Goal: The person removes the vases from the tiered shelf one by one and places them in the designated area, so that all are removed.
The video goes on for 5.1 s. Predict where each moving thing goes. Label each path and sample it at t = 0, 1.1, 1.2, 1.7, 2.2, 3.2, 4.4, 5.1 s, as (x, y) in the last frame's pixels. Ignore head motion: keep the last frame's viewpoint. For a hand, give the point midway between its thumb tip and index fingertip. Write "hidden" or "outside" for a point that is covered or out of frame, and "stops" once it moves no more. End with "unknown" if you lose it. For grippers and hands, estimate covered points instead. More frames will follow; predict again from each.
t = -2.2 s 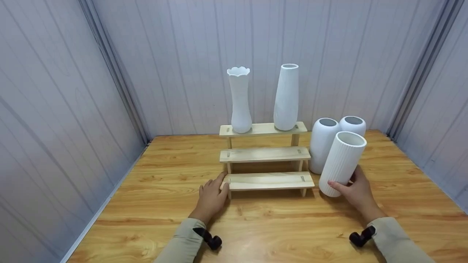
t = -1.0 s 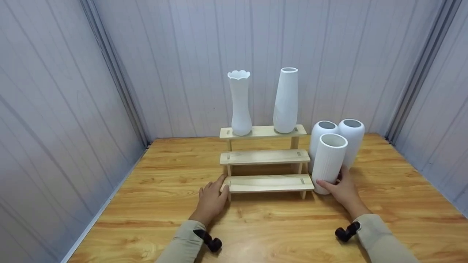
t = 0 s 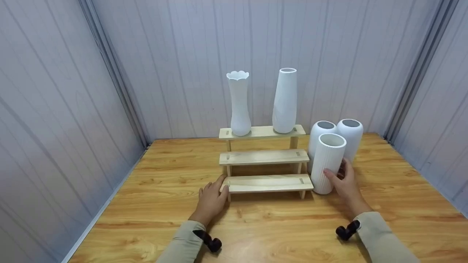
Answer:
tall white tapered vase: (285, 102) (285, 102) (285, 102) (285, 102) (285, 102) (285, 102) (285, 102) (288, 127)
right hand: (329, 161) (336, 141) (337, 140) (338, 136) (326, 137) (290, 122) (282, 114) (284, 138)

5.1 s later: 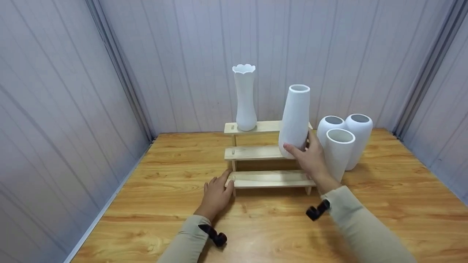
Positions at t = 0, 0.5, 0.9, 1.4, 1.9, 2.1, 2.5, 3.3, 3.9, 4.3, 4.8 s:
tall white tapered vase: (295, 122) (309, 155) (329, 169) (350, 175) (362, 173) (361, 170) (361, 164) (360, 158) stops
right hand: (290, 133) (304, 167) (327, 178) (345, 185) (357, 182) (357, 179) (358, 173) (356, 166) (355, 163) stops

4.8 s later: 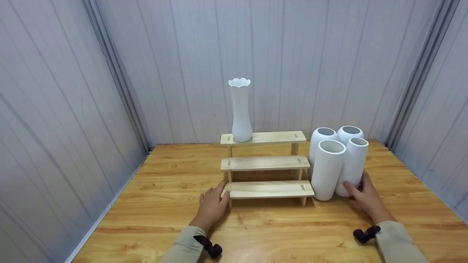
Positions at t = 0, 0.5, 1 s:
right hand: (351, 172) (361, 150) (351, 117)

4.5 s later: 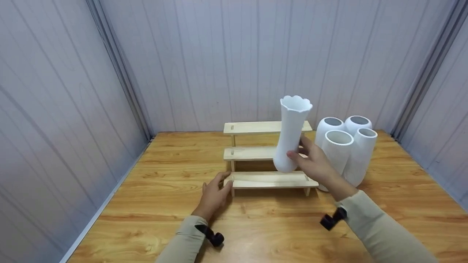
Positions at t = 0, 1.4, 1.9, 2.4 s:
white vase with scalloped rim: (290, 134) (357, 173) stops
right hand: (287, 142) (354, 178) stops

